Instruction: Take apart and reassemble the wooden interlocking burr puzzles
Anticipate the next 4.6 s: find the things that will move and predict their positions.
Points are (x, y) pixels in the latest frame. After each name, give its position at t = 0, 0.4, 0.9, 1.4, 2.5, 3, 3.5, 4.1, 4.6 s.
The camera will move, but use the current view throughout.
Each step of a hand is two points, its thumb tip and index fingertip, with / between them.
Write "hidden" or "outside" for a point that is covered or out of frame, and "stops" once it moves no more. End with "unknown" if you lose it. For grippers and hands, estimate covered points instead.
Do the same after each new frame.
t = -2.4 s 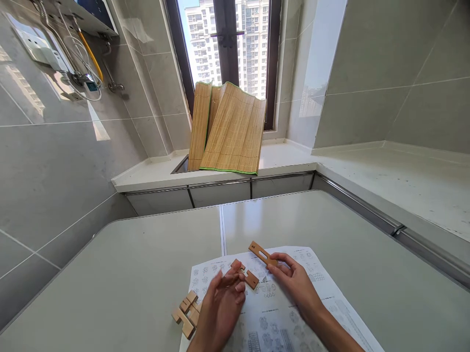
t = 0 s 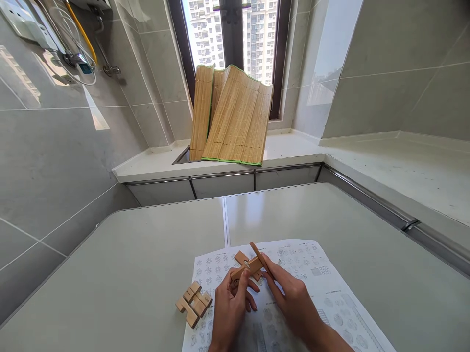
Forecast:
dark slotted wooden puzzle piece: (261, 259) (258, 262) (252, 263) (253, 263) (248, 255) (261, 251) (254, 259) (252, 266) (252, 270)
dark notched wooden puzzle piece: (247, 269) (250, 271) (252, 269) (253, 270) (245, 258) (248, 262) (249, 265) stops
left hand: (250, 270)/(253, 276) (252, 272)/(258, 279) (259, 275)/(261, 289) (260, 276)/(264, 287) (243, 266)/(247, 261) (245, 276)/(249, 263) (247, 280)/(251, 262) (244, 280)/(247, 275) (248, 281)/(243, 279)
right hand: (268, 278)/(261, 254) (264, 283)/(258, 258) (266, 284)/(258, 259) (270, 280)/(258, 256) (266, 268)/(266, 270) (274, 260)/(275, 260) (266, 266)/(269, 272) (261, 275)/(267, 281) (262, 277)/(267, 280)

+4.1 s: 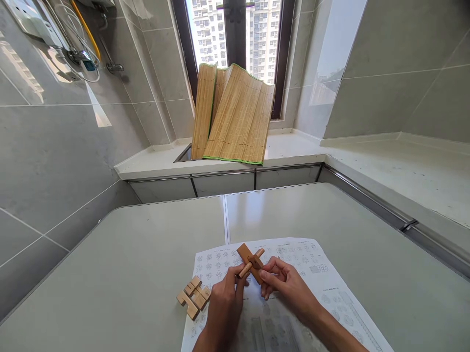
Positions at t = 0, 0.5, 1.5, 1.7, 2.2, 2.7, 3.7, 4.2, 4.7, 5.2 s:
dark slotted wooden puzzle piece: (251, 262) (252, 265) (299, 233) (300, 233) (303, 234) (309, 240) stops
dark notched wooden puzzle piece: (251, 263) (252, 263) (302, 233) (303, 233) (307, 234) (309, 239) stops
light notched wooden puzzle bar: (201, 287) (201, 287) (201, 287) (201, 287) (201, 287) (200, 291) (246, 278) (253, 278) stops
light notched wooden puzzle bar: (195, 295) (195, 295) (195, 295) (195, 295) (195, 295) (193, 298) (240, 283) (246, 281) stops
light notched wooden puzzle bar: (188, 304) (188, 304) (188, 304) (188, 304) (188, 304) (187, 308) (234, 289) (240, 285) stops
left hand: (243, 275)/(246, 270) (248, 276)/(242, 274) (256, 286)/(255, 290) (255, 286)/(255, 291) (238, 296)/(237, 299) (203, 307)/(185, 280) (246, 295)/(242, 262) (251, 298)/(246, 262) (252, 298)/(246, 267) (251, 298)/(246, 268)
right hand: (261, 270)/(266, 276) (261, 272)/(266, 275) (306, 235)/(301, 236) (306, 235)/(301, 234) (299, 240)/(300, 231) (266, 275)/(260, 264) (266, 275)/(260, 267) stops

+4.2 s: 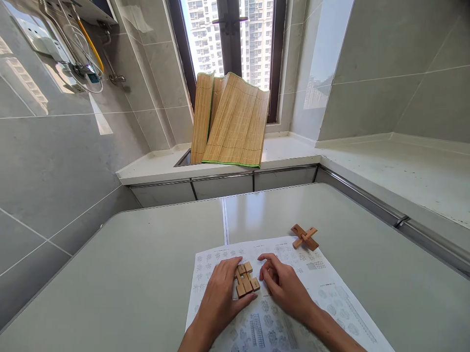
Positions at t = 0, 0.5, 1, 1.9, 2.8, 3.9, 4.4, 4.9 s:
right hand: (264, 272)/(257, 265) (264, 271)/(258, 265) (264, 271)/(258, 266) (264, 273)/(258, 267) (264, 272)/(258, 267) (264, 272)/(258, 267) (257, 285)/(254, 278) (256, 294)/(256, 284)

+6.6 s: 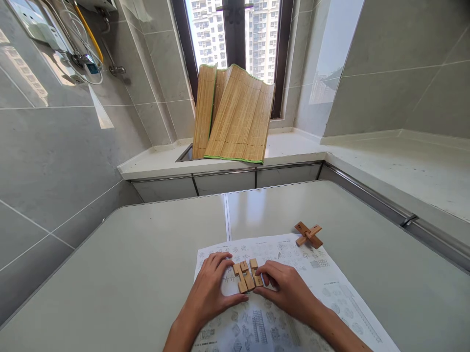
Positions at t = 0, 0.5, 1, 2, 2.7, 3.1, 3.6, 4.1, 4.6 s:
light notched wooden puzzle bar: (256, 273) (257, 256) (257, 257) (255, 266) (251, 271) (250, 274) stops
light notched wooden puzzle bar: (240, 279) (235, 268) (231, 271) (233, 279) stops
left hand: (244, 300)/(237, 268) (238, 284)/(233, 256) (236, 279)/(232, 258) (248, 286)/(244, 259) (251, 287)/(246, 260) (252, 288)/(246, 260) (252, 288)/(245, 259) stops
right hand: (258, 288)/(258, 281) (262, 267)/(260, 259) (262, 263)/(260, 258) (261, 268)/(254, 261) (260, 272)/(253, 267) (259, 278)/(253, 272) (260, 273)/(257, 277) (261, 275)/(256, 261) (256, 282)/(252, 279)

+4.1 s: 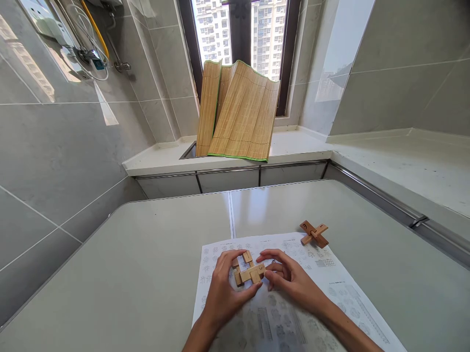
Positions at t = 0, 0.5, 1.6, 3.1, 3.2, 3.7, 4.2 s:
light notched wooden puzzle bar: (253, 273) (255, 272) (229, 250) (261, 290) (263, 294) (266, 304) (279, 313)
light notched wooden puzzle bar: (252, 268) (251, 268) (228, 253) (259, 297) (260, 301) (265, 307) (282, 323)
light notched wooden puzzle bar: (238, 276) (238, 276) (238, 276) (260, 285) (261, 288) (265, 312) (279, 321)
left hand: (256, 281)/(248, 254) (258, 281)/(249, 253) (228, 250)/(223, 237) (257, 286)/(254, 275) (259, 289)/(255, 278) (272, 327)/(258, 286) outside/(271, 296)
right hand: (266, 272)/(261, 258) (261, 279)/(257, 276) (259, 277)/(256, 269) (281, 298)/(272, 289) (283, 299)/(275, 291) (289, 307)/(286, 304) (300, 316)/(295, 308)

